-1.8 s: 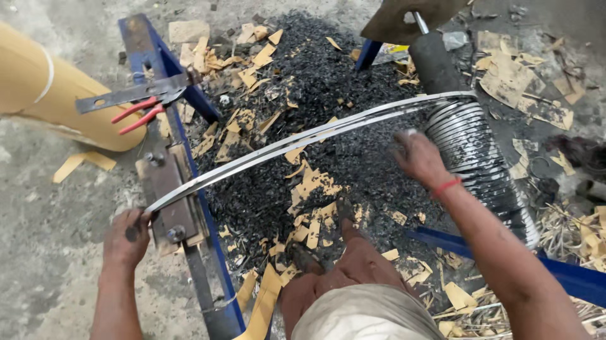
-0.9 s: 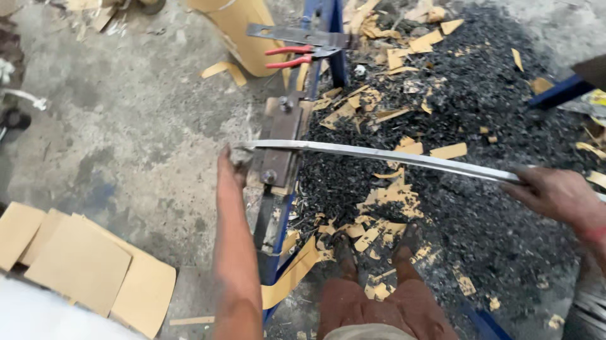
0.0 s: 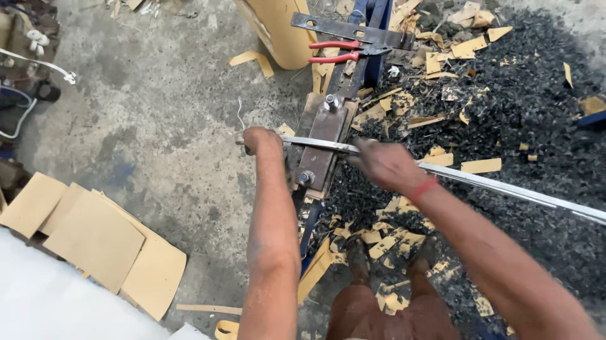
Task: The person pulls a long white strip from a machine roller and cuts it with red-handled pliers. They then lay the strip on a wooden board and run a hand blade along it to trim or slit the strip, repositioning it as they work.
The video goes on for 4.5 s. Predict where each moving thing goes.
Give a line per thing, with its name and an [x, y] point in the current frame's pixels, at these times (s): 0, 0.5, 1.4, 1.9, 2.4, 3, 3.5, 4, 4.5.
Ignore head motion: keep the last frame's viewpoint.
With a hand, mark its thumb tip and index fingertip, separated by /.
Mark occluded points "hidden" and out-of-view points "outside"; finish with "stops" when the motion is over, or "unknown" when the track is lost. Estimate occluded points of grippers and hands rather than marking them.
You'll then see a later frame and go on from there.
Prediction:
red-handled pliers: [348, 51] [348, 51] [348, 51] [348, 51] [348, 51] [348, 51] [348, 51] [348, 51] [338, 76]
long white metal strip: [436, 170] [459, 187] [448, 192] [434, 178] [327, 145] stops
left hand: [247, 127]/[253, 124] [232, 126]/[240, 124] [219, 123]/[227, 120] [240, 118]/[248, 115] [244, 124]/[266, 132] outside [157, 273]/[155, 269] [184, 174]/[186, 174] [177, 107]/[180, 106]
right hand: [355, 159]/[370, 152] [424, 184]/[438, 180] [564, 245]/[589, 241] [466, 194]/[481, 190] [451, 231]/[477, 215] outside [223, 271]/[232, 259] [351, 40]/[346, 46] [331, 86]/[329, 84]

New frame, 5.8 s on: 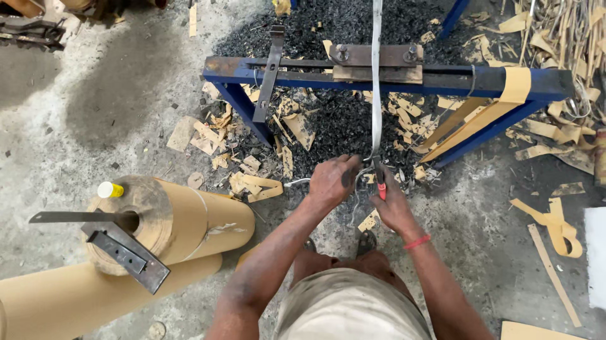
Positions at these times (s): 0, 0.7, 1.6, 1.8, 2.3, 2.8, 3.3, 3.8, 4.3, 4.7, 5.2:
red-handled pliers: [381, 181] [377, 220] [401, 128] [406, 126] [412, 132] [406, 231] [397, 234] [395, 233] [398, 234] [396, 235] [376, 244]
long white metal strip: [376, 94] [379, 107] [374, 78] [377, 69] [382, 78] [391, 121] [392, 139] [389, 138] [392, 135] [390, 134] [390, 142]
left hand: [359, 168]/[355, 165] [359, 191]/[359, 190] [383, 185]/[370, 182] [380, 190]/[367, 189] [373, 198]/[361, 198] [367, 215]/[373, 201] [330, 197]/[328, 204] [328, 201]/[324, 206] [338, 205]/[344, 207] [334, 203]/[341, 204] [338, 200]/[344, 200]
right hand: [373, 199]/[382, 166] [366, 236]/[381, 221] [401, 146]/[395, 140] [409, 141]/[403, 138] [417, 146]/[411, 145] [406, 240]/[397, 224] [397, 247]/[396, 237] [392, 246]/[396, 234] [397, 249]/[399, 237] [395, 249]/[399, 239] [376, 258]/[377, 247]

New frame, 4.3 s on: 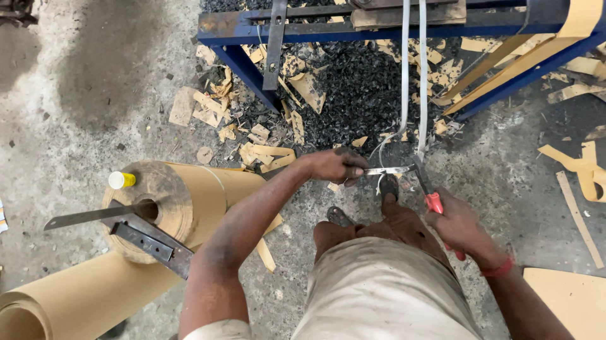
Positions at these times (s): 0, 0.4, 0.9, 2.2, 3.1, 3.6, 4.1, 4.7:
red-handled pliers: [432, 200] [429, 201] [406, 211] [429, 165] [428, 175] [426, 175] [425, 183] [428, 180]
long white metal strip: [423, 90] [421, 87] [421, 97] [412, 73] [408, 80] [405, 79] [401, 92] [406, 97]
left hand: [364, 174]/[369, 175] [360, 173]/[366, 172] [364, 169]/[369, 167] [392, 175]/[385, 171] [384, 175]/[380, 183] [385, 177]/[383, 190] [388, 183]/[384, 185] [391, 193]/[388, 190]
right hand: [430, 216]/[431, 202] [428, 215]/[430, 204] [406, 225]/[406, 213] [449, 175]/[431, 167] [448, 185]/[440, 172] [444, 193]/[439, 180] [447, 200]/[444, 187] [450, 192]/[435, 175]

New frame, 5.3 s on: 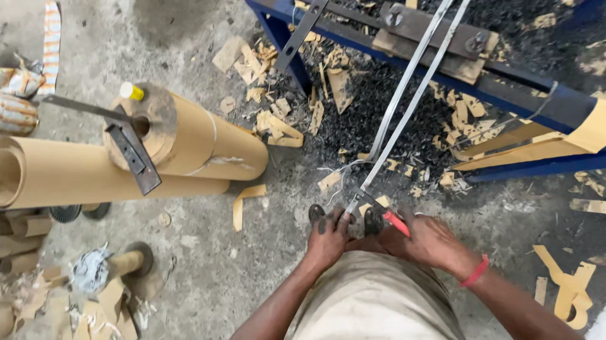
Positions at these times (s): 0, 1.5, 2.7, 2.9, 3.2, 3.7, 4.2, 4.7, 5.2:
red-handled pliers: [390, 217] [372, 201] [401, 208] [431, 128] [446, 118] [428, 164] [388, 212] [376, 223] [381, 222]
long white metal strip: [418, 99] [321, 73] stops
long white metal strip: [404, 80] [385, 86] [376, 49] [400, 33] [412, 37] [423, 51] [401, 99] [395, 107] [390, 105]
left hand: [348, 212]/[349, 217] [356, 169]/[358, 170] [358, 164]/[351, 168] [363, 171]/[358, 171] [364, 183]/[357, 183] [368, 192]/[361, 187] [354, 188]/[354, 183] stops
right hand: [409, 235]/[406, 207] [362, 201]/[386, 182] [390, 216]/[396, 218] [420, 147]/[427, 149] [441, 136]/[450, 138] [422, 181]/[426, 171] [382, 229]/[391, 223] [368, 237]/[379, 235] [373, 235]/[383, 233]

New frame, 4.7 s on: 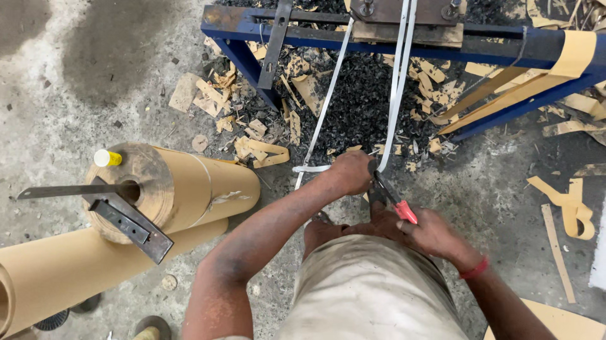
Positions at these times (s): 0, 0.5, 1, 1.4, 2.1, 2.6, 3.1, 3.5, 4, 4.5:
red-handled pliers: [401, 208] [407, 206] [415, 208] [413, 208] [417, 208] [412, 208] [411, 208] [407, 208] [407, 207] [424, 202]
left hand: [369, 181]/[368, 172] [375, 181]/[370, 175] [333, 175]/[330, 185] [331, 174]/[330, 176] [340, 171]/[338, 176] [335, 175]/[323, 179] [357, 172]/[339, 183] [362, 175]/[343, 184] [341, 176]/[336, 182] [389, 180]/[386, 171]
right hand: [400, 224]/[408, 219] [404, 221]/[411, 216] [415, 223]/[417, 218] [411, 221]/[413, 213] [415, 223]/[420, 217] [410, 224]/[417, 222] [412, 225]/[416, 220] [405, 223]/[411, 216] [407, 221]/[417, 219] [421, 217]/[425, 209]

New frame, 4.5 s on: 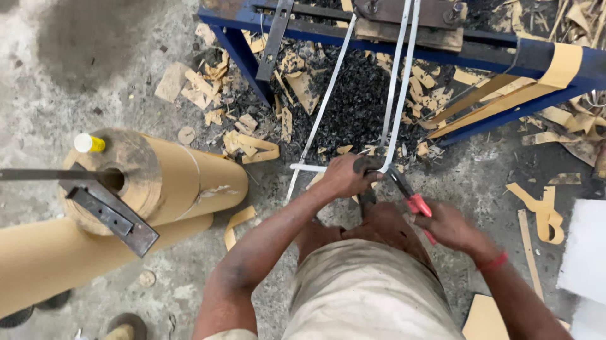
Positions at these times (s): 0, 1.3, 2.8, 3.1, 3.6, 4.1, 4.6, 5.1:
red-handled pliers: [416, 202] [402, 184] [392, 193] [399, 180] [379, 188] [434, 212] [413, 176] [393, 195]
long white metal strip: [403, 90] [398, 80] [384, 96] [409, 61] [349, 40] [324, 86] stops
long white metal strip: [394, 76] [394, 76] [394, 76] [394, 76] [394, 76] [394, 76] [412, 42] [401, 59]
left hand: [384, 178]/[381, 170] [366, 177]/[357, 186] [358, 191]/[355, 194] [369, 185]/[368, 192] [303, 160]/[304, 166] [370, 163]/[364, 143] [385, 153]/[383, 151] [376, 172]/[367, 168]
right hand: [412, 216]/[417, 209] [411, 200]/[403, 180] [402, 198]/[396, 196] [423, 189]/[395, 168] [382, 200]/[375, 197] [422, 214]/[423, 205] [408, 193]/[417, 163] [386, 206]/[391, 190]

